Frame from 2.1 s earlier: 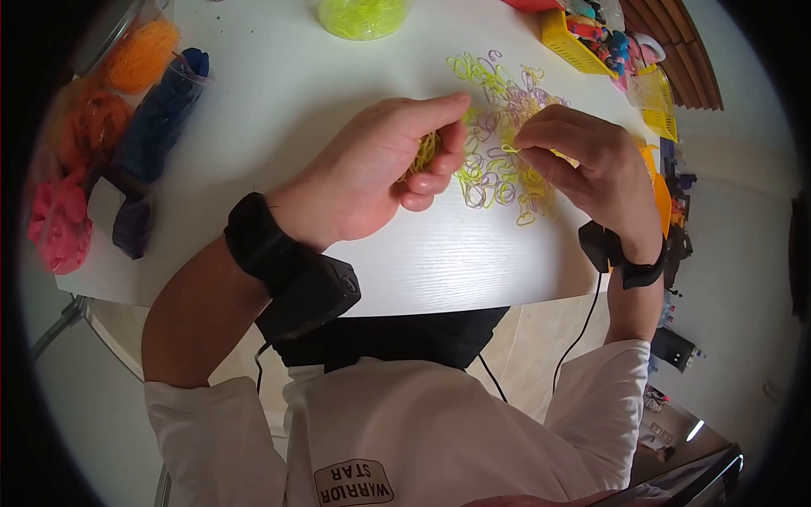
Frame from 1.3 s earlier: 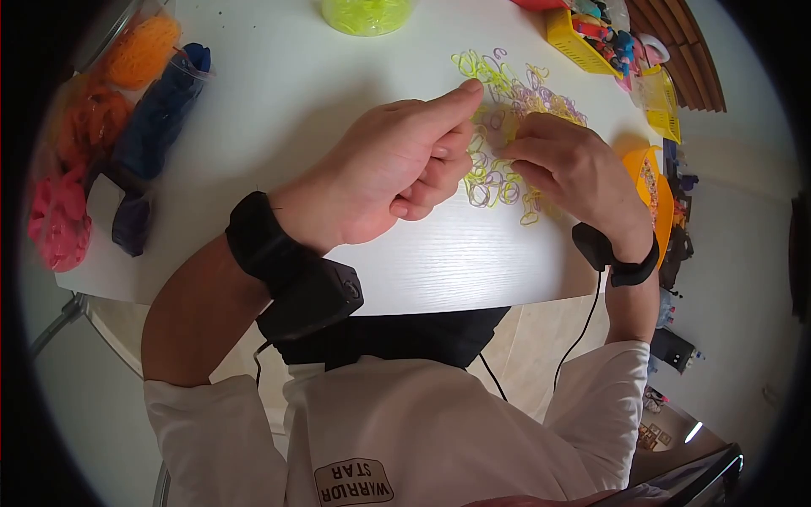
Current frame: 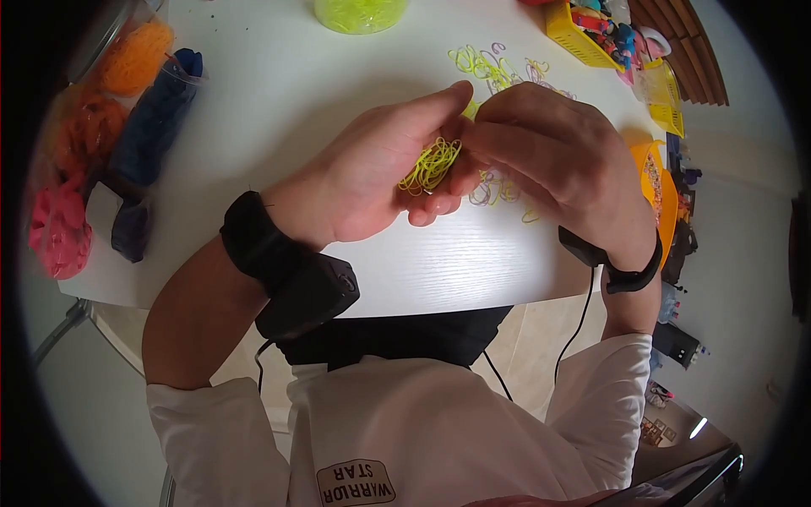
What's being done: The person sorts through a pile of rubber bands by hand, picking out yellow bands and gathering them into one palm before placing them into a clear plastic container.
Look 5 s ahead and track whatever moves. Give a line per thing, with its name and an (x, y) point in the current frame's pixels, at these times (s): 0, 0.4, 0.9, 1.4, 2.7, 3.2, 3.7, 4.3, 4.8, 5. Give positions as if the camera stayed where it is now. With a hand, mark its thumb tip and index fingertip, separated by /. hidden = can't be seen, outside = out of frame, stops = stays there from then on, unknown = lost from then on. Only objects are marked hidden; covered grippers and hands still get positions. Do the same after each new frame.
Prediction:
bunch of yellow rubber bands: (431, 166) (432, 155) (434, 141) (433, 145) hidden hidden (429, 142) (435, 170) (441, 161) (438, 158)
left hand: (460, 79)/(468, 154) (469, 80)/(423, 152) (467, 80)/(419, 152) (466, 81)/(429, 153) (470, 79)/(423, 151) (463, 75)/(416, 151) (464, 77)/(426, 152) (470, 106)/(473, 165) (478, 95)/(453, 163) (454, 54)/(418, 124)
right hand: (493, 161)/(479, 136) (535, 169)/(525, 152) (529, 175)/(523, 158) (548, 153)/(552, 149) (520, 148)/(512, 132) (512, 145)/(509, 130) (537, 145)/(534, 128) (492, 171)/(481, 150) (523, 141)/(515, 122) (519, 165)/(513, 151)

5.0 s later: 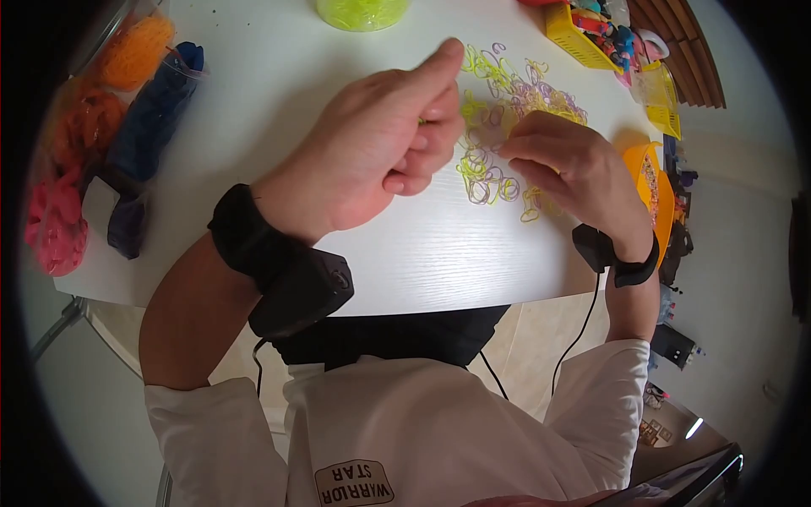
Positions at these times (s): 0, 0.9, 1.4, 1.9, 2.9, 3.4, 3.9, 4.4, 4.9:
bunch of yellow rubber bands: (441, 156) (426, 146) (439, 162) hidden hidden (439, 165) (450, 156) (467, 164) (444, 16)
left hand: (458, 53)/(422, 121) (458, 68)/(441, 139) (470, 86)/(465, 160) (495, 91)/(435, 155) (464, 67)/(411, 142) (469, 87)/(470, 153) (478, 74)/(460, 154) (495, 84)/(459, 162) (515, 125)/(471, 179)
right hand: (520, 164)/(514, 150) (510, 169)/(506, 149) (497, 151)/(489, 114) (485, 188)/(482, 171) (521, 177)/(516, 162) (484, 163)/(467, 145) (495, 164)/(468, 141) (516, 180)/(488, 154) (555, 169)/(532, 148)

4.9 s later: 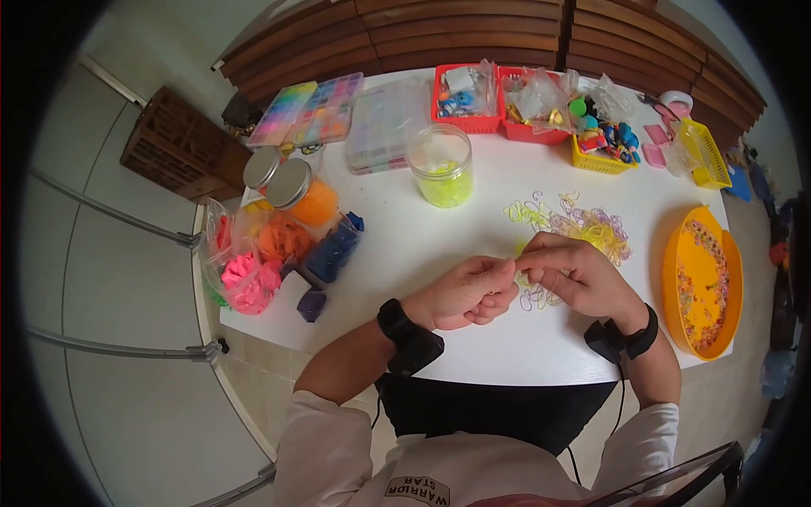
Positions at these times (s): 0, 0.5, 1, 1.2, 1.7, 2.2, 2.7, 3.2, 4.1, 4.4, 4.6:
bunch of yellow rubber bands: (453, 219) (408, 149) hidden hidden hidden hidden hidden hidden hidden hidden hidden
left hand: (508, 257)/(494, 289) (411, 104)/(413, 144) (430, 80)/(457, 109) (435, 82)/(463, 114) (434, 91)/(465, 101) (452, 194)/(475, 239) (450, 209)/(470, 252) (454, 213)/(477, 256) (466, 223)/(519, 259) (470, 226)/(518, 260) (496, 251)/(522, 275)
right hand: (535, 274)/(518, 267) (574, 220)/(558, 218) (576, 216)/(559, 216) (573, 217)/(557, 216) (557, 270)/(548, 262) (553, 292)/(556, 289) (575, 256)/(577, 252) (586, 252)/(583, 238) (559, 278)/(557, 272) (560, 274)/(555, 267) (549, 281)/(542, 273)

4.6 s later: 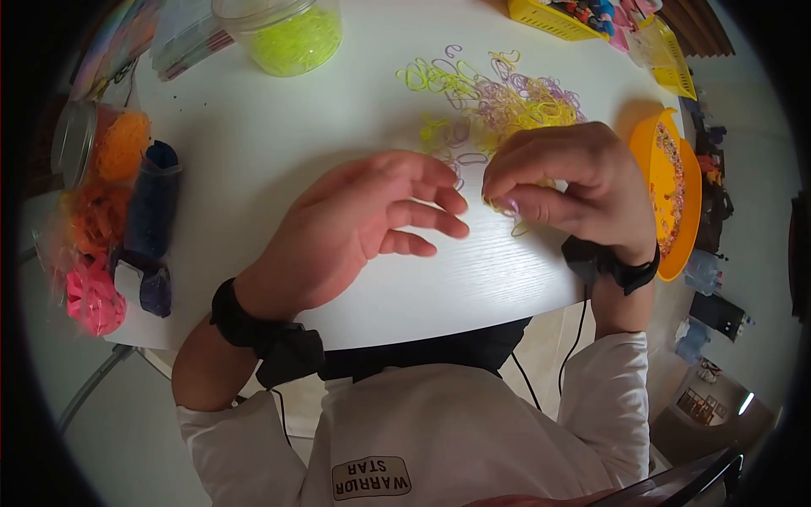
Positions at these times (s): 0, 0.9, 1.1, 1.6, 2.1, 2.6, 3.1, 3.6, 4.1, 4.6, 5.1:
bunch of yellow rubber bands: hidden hidden hidden hidden (421, 257) (399, 239) (376, 220) hidden hidden hidden hidden
left hand: (394, 153)/(447, 188) (400, 223)/(370, 219) (394, 219)/(377, 206) (383, 147)/(413, 215) (393, 151)/(457, 223) (329, 111)/(380, 188) (340, 113)/(423, 176) (345, 118)/(393, 197) (309, 97)/(357, 182) (313, 98)/(363, 183) (378, 138)/(407, 193)
right hand: (502, 201)/(491, 190) (539, 146)/(531, 128) (568, 163)/(562, 146) (572, 224)/(576, 218) (469, 240)/(446, 222) (472, 214)/(467, 202) (480, 211)/(474, 202) (462, 182)/(449, 162) (479, 172)/(471, 158) (457, 203)/(454, 188) (471, 192)/(470, 178)

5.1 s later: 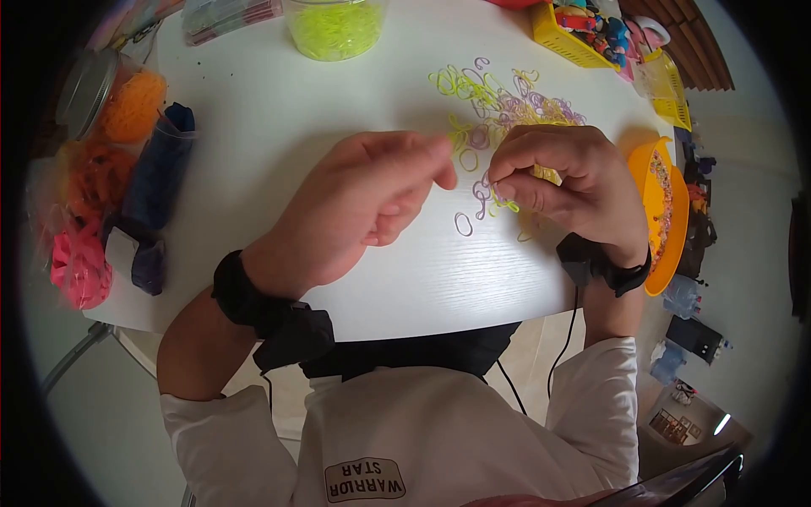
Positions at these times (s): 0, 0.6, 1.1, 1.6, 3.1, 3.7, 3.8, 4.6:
bunch of yellow rubber bands: hidden hidden hidden hidden (410, 228) (394, 205) (392, 203) (367, 168)
left hand: (429, 130)/(445, 187) (472, 212)/(467, 222) (447, 180)/(466, 205) (453, 182)/(469, 199) (424, 206)/(463, 216) (359, 73)/(342, 156) (350, 65)/(333, 150) (390, 98)/(407, 150)
right hand: (500, 193)/(500, 180) (500, 170)/(497, 157) (495, 173)/(491, 158) (477, 184)/(479, 170) (459, 233)/(468, 219) (478, 173)/(467, 157) (470, 173)/(455, 159) (487, 153)/(492, 141)

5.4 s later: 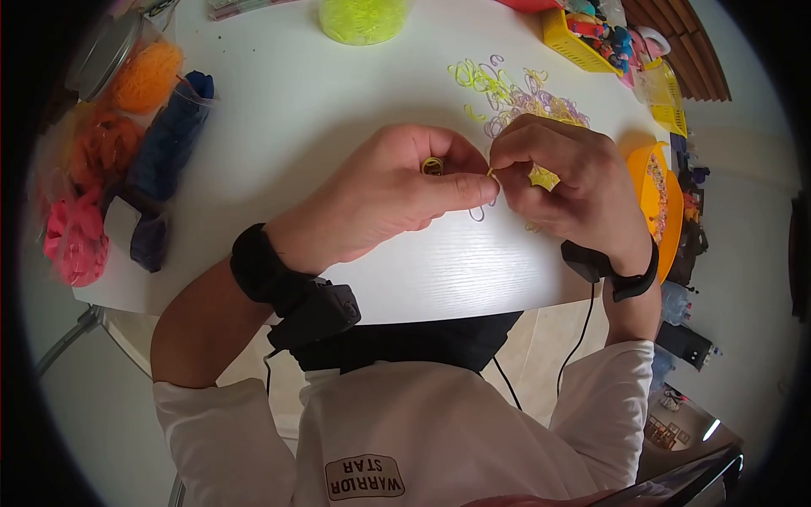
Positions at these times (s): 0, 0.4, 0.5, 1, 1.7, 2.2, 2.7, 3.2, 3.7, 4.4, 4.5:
bunch of yellow rubber bands: (432, 166) (430, 189) (428, 190) (428, 193) (427, 154) (431, 162) (442, 181) (436, 188) (418, 176) (418, 169) (429, 189)
small knotted yellow rubber band: hidden hidden hidden (513, 166) (436, 249) (436, 249) (436, 249) (436, 249) (436, 249) hidden hidden
left hand: (486, 183)/(485, 186) (467, 162)/(466, 179) (458, 167)/(465, 178) (475, 146)/(462, 184) (478, 151)/(481, 166) (500, 160)/(489, 168) (466, 113)/(464, 194) (462, 126)/(495, 169) (445, 97)/(448, 172) (454, 102)/(441, 173) (464, 115)/(462, 188)
right hand: (520, 175)/(507, 162) (513, 152)/(506, 132) (514, 152)/(507, 132) (522, 152)/(512, 128) (525, 137)/(518, 125) (498, 162)/(488, 144) (497, 179)/(482, 120) (509, 171)/(495, 136) (504, 175)/(497, 151) (487, 255)/(480, 237) (490, 240)/(485, 217)

